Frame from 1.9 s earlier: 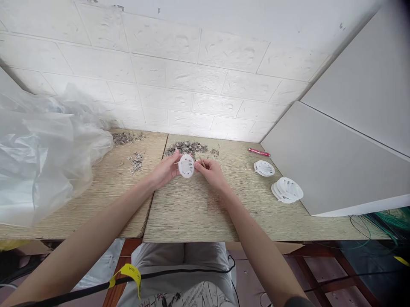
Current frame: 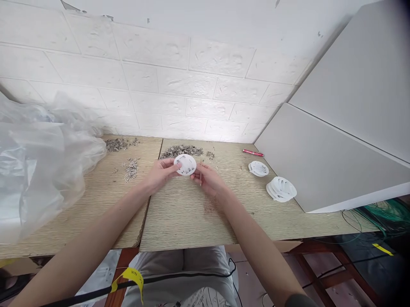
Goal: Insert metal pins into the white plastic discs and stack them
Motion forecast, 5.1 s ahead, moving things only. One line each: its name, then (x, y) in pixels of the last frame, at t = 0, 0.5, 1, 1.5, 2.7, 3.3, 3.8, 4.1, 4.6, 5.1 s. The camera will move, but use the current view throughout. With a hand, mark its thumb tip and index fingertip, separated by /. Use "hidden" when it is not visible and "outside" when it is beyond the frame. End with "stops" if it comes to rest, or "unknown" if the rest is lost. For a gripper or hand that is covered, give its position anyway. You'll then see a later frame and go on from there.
white slotted plastic disc: (185, 165) (186, 166) (182, 165) (179, 165) (186, 165) (181, 166) (183, 169) (184, 170) stops
left hand: (183, 165)/(184, 163) (187, 177)/(188, 158) (189, 177)/(184, 160) (176, 156)/(185, 161) (186, 171)/(191, 159) (188, 179)/(182, 163) (189, 182)/(181, 167) (190, 183)/(182, 168) stops
right hand: (191, 163)/(188, 166) (193, 161)/(193, 168) (193, 165)/(190, 172) (193, 167)/(189, 167) (196, 163)/(192, 163) (192, 169)/(187, 170) (191, 169)/(186, 171) (191, 170)/(186, 172) (190, 173)/(185, 177) (190, 174)/(187, 179)

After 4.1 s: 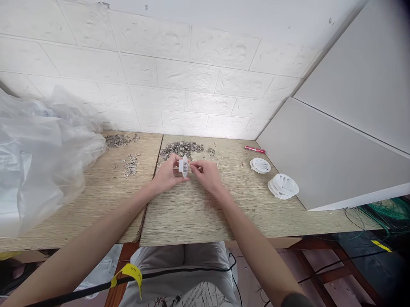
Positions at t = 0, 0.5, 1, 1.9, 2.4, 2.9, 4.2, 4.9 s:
white slotted plastic disc: (184, 166) (184, 168) (182, 169) (184, 168) (183, 169) (183, 163) (183, 184) (168, 200)
small thin wooden stick: (190, 165) (190, 167) hidden hidden hidden hidden (182, 166) (206, 154)
left hand: (191, 180)/(183, 164) (191, 181)/(181, 167) (191, 180)/(181, 167) (190, 181)/(181, 167) (190, 182)/(181, 167) (190, 176)/(183, 160) (180, 177)/(178, 177) (171, 194)/(175, 198)
right hand: (192, 166)/(187, 168) (191, 169)/(186, 173) (191, 170)/(187, 175) (191, 168)/(187, 172) (191, 171)/(188, 176) (191, 163)/(188, 163) (184, 167)/(180, 169) (205, 154)/(201, 155)

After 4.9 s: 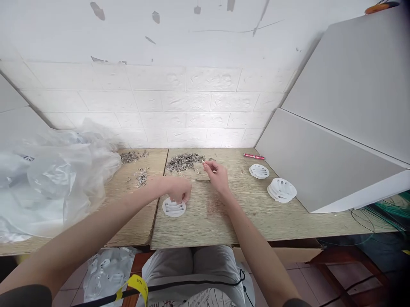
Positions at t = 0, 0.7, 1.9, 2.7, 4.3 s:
white slotted plastic disc: (174, 206) (173, 211) (185, 170) (192, 175) (259, 169)
left hand: (176, 201)/(180, 204) (174, 202)/(179, 209) (183, 169)/(185, 167) (193, 177)/(184, 178) (195, 181)/(196, 180)
right hand: (204, 164)/(202, 165) (203, 164)/(201, 167) (191, 172)/(189, 171) (187, 188)/(191, 168) (256, 170)/(255, 158)

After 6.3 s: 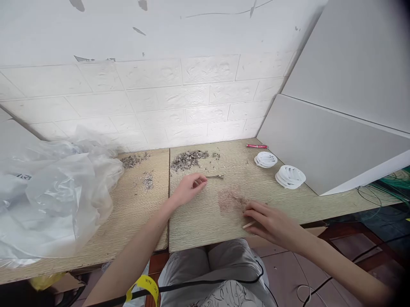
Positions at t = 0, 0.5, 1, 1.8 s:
left hand: (206, 183)/(207, 183) (207, 183)/(208, 184) (207, 184)/(209, 185) (197, 171)/(196, 171)
right hand: (247, 225)/(245, 220) (251, 232)/(242, 228) (247, 223)/(239, 227) (195, 170)/(196, 172)

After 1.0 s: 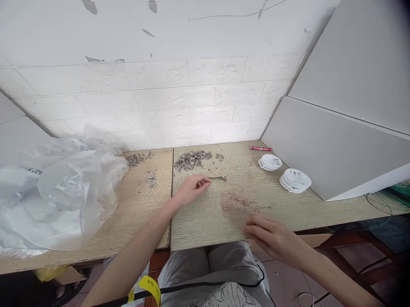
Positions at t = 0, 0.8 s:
left hand: (210, 184)/(212, 185) (200, 171)/(199, 171)
right hand: (249, 226)/(241, 229) (198, 170)/(199, 172)

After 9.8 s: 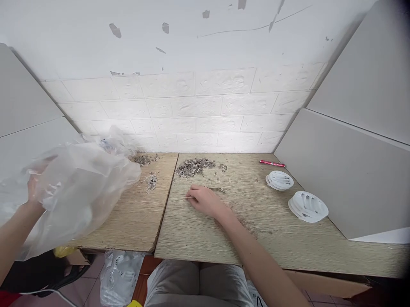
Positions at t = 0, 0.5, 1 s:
small thin wooden stick: (189, 198) (189, 198) (206, 177)
right hand: (190, 197)/(189, 202) (190, 198)/(189, 203) (204, 179)/(200, 178)

